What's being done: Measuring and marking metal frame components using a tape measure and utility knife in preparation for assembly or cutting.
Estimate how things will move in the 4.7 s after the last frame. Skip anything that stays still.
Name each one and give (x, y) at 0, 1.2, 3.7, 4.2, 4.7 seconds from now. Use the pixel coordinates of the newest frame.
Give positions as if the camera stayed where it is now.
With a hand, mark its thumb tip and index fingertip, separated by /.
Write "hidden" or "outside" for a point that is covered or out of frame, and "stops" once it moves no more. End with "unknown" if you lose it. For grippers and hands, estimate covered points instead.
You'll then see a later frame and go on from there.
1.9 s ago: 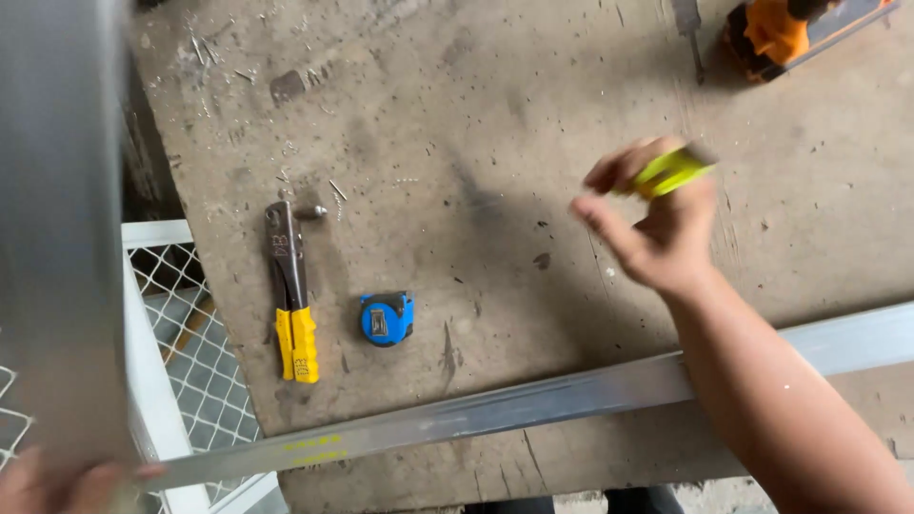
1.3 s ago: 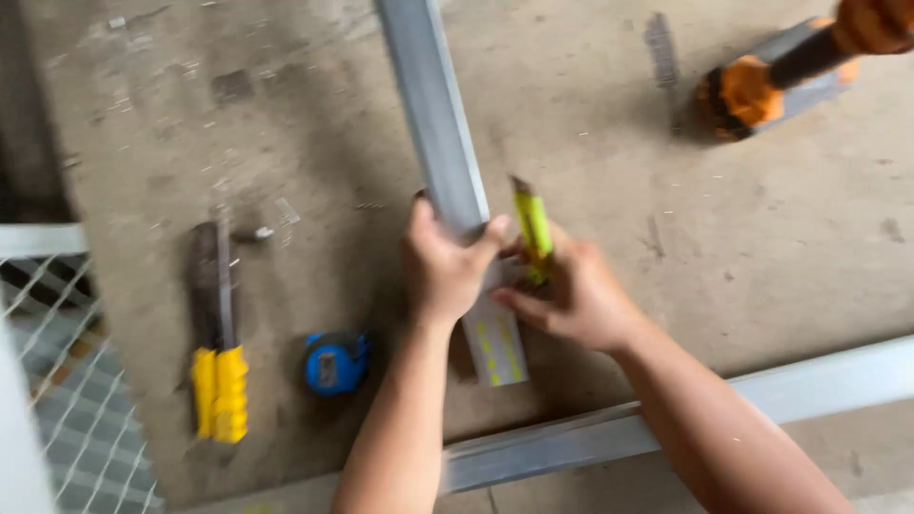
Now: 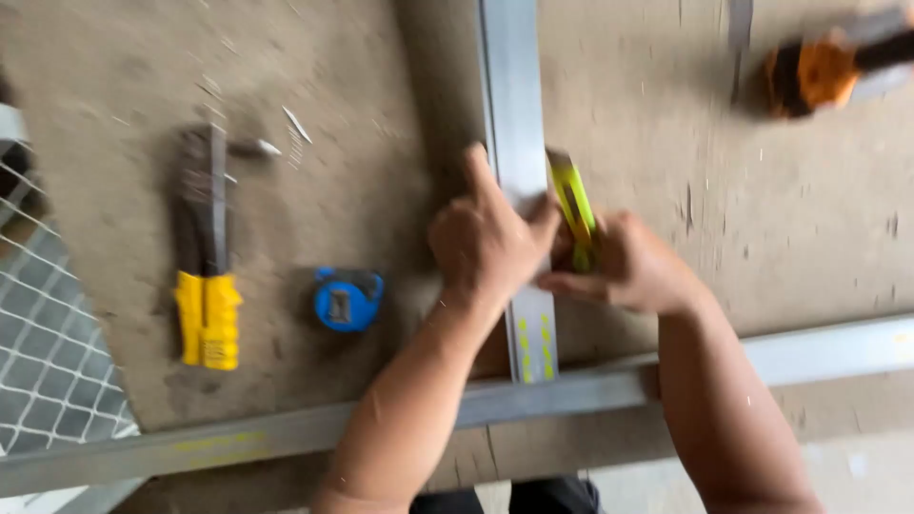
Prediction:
aluminum crossbar: (511, 71) (505, 190) (449, 10) stops
yellow-green utility knife: (574, 207) (568, 214) outside outside (593, 510)
left hand: (554, 187)/(478, 148) (540, 188)/(472, 176) unknown
right hand: (543, 283)/(562, 263) (543, 293)/(570, 255) outside outside outside

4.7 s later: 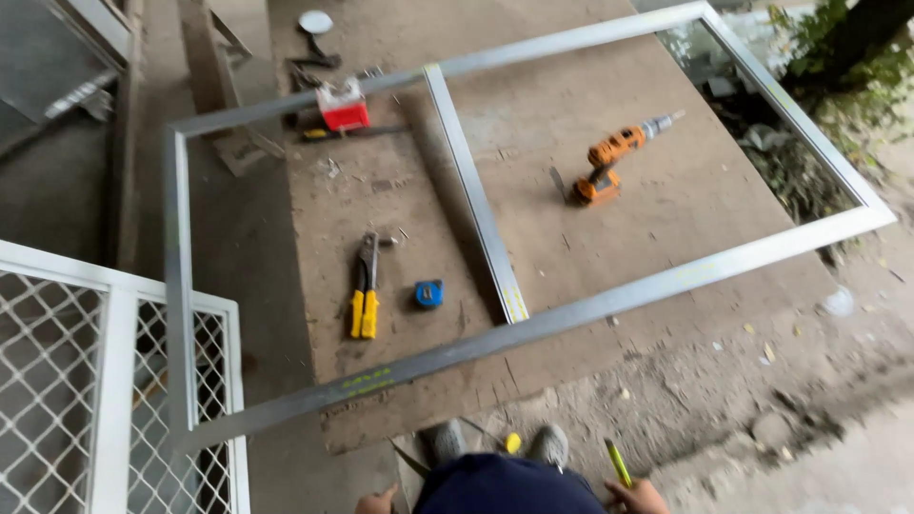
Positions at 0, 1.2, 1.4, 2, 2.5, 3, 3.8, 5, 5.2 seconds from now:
yellow-green utility knife: (620, 465) (627, 470) (628, 472) (623, 475) (624, 474) (626, 478) (630, 462) (583, 366) (583, 366)
blue tape measure: (428, 294) (428, 294) (428, 294) (428, 294) (428, 294) (428, 294) (428, 294) (544, 348) (552, 336)
left hand: (399, 479)/(377, 499) (401, 481)/(399, 506) (402, 481)/(397, 506) (400, 476)/(399, 501) (400, 475)/(399, 505) (404, 473)/(402, 501) (411, 464)/(393, 469) (540, 342)/(529, 331) (548, 346)/(536, 340)
right hand: (602, 480)/(609, 502) (614, 484)/(613, 496) (613, 485)/(613, 499) (607, 489)/(609, 500) (609, 487)/(612, 501) (611, 490)/(611, 500) (625, 468)/(619, 491) (583, 332)/(561, 304) (564, 335)/(543, 313)

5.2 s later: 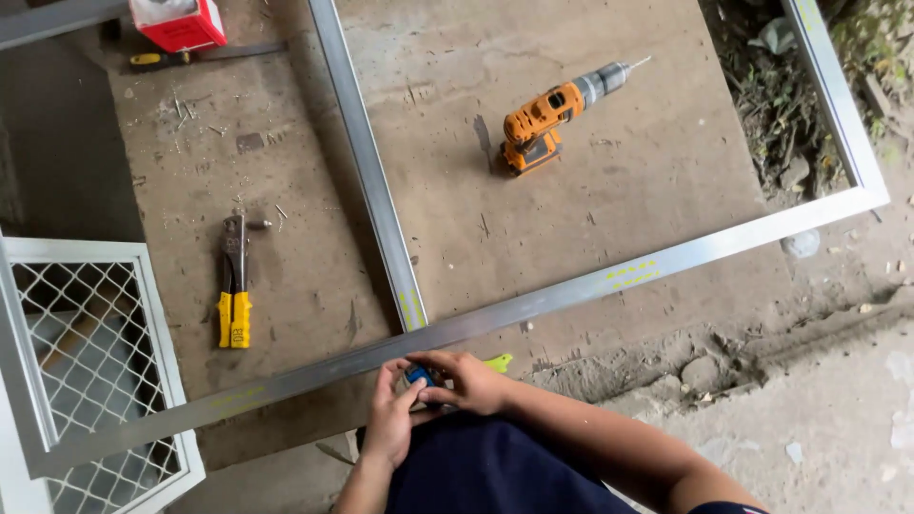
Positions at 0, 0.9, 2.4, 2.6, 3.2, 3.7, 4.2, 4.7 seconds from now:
blue tape measure: (418, 381) (523, 342) (476, 349) (477, 350) (475, 348) (472, 412) (527, 429) (626, 381)
left hand: (421, 380)/(411, 370) (55, 455)/(60, 456) unknown
right hand: (419, 400)/(406, 359) (513, 326)/(518, 329) (439, 330)/(451, 339) (440, 330)/(451, 339) (433, 332)/(444, 335) (431, 402)/(437, 409) (502, 411)/(499, 417) (607, 364)/(600, 371)

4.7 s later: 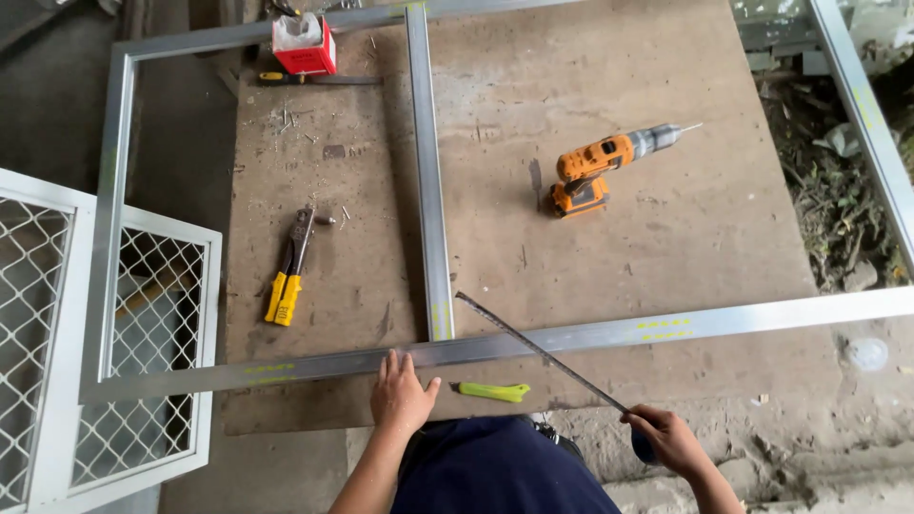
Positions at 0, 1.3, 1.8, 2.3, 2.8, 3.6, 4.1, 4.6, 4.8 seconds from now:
aluminum crossbar: (430, 168) (430, 168) (430, 168) (430, 168) (430, 168) (430, 168) (431, 173) (473, 167) (497, 157)
blue tape measure: (648, 443) (699, 376) (693, 370) stops
left hand: (437, 379)/(406, 354) (446, 373)/(397, 355) (449, 375)/(403, 359) (454, 375)/(404, 358) (459, 376)/(408, 357) (453, 368)/(411, 364) (454, 297)/(408, 284) (470, 287)/(450, 286) (500, 277)/(478, 279)
right hand: (631, 417)/(622, 425) (700, 359)/(702, 350) (679, 363)/(700, 346) (677, 363)/(695, 348) stops

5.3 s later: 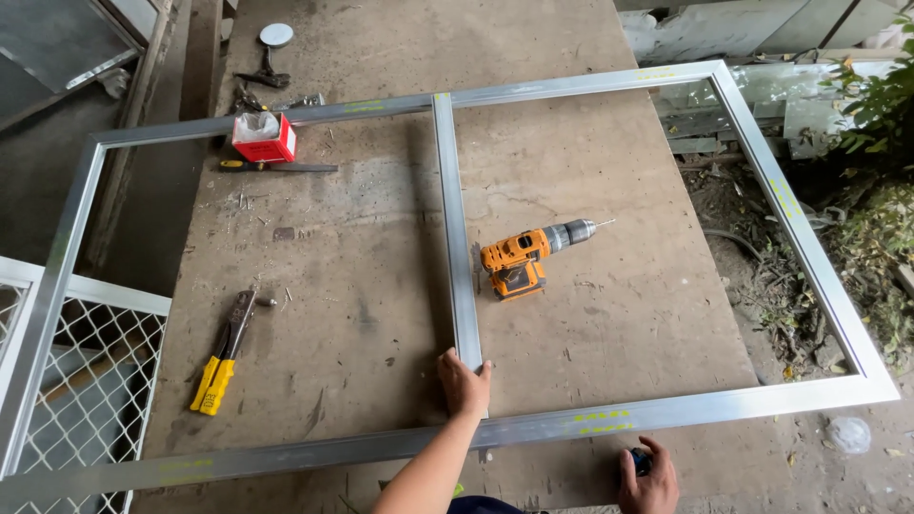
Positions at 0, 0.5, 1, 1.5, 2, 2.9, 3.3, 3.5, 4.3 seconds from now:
aluminum crossbar: (457, 243) (459, 247) (425, 271) stops
blue tape measure: (640, 463) (639, 461) (585, 509) outside (524, 489) (548, 414) (543, 403) (545, 406) (552, 425)
left hand: (486, 360)/(455, 351) (487, 368)/(457, 357) (481, 481)/(479, 463) outside (137, 469)/(151, 471) (191, 440)/(206, 448) (201, 442)/(202, 452) (196, 443)/(194, 452) (189, 446)/(183, 454)
right hand: (627, 452)/(643, 439) (625, 451)/(642, 437) (576, 497)/(575, 455) outside/(481, 482) unknown

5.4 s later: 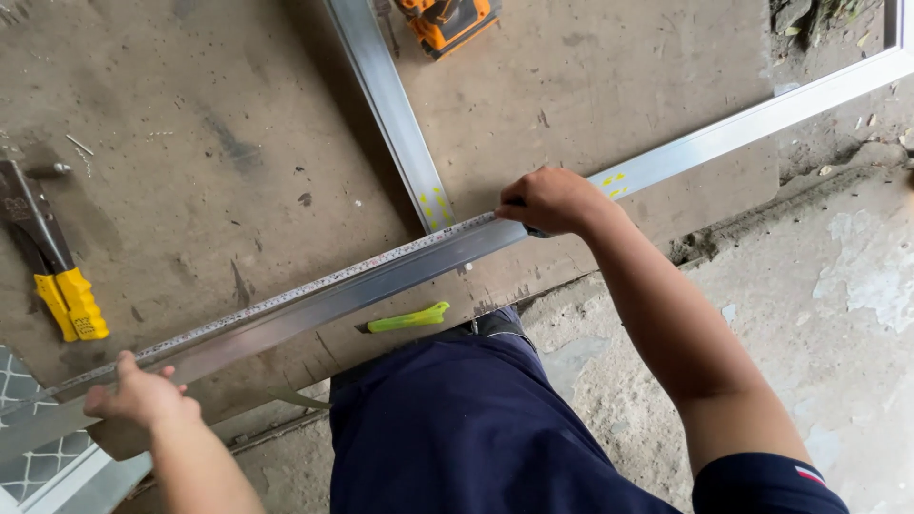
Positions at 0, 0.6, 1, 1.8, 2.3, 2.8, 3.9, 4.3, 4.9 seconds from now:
aluminum crossbar: (374, 71) (354, 32) (371, 30) (380, 19) (375, 12) (371, 5) (370, 11) (369, 16) (359, 29)
left hand: (127, 359)/(112, 375) (422, 184)/(372, 164) (431, 183)/(394, 156) (429, 176)/(405, 157) (430, 176)/(411, 162) (428, 178)/(411, 167) (430, 180)/(413, 172) (430, 181)/(414, 174) (423, 185)/(406, 177)

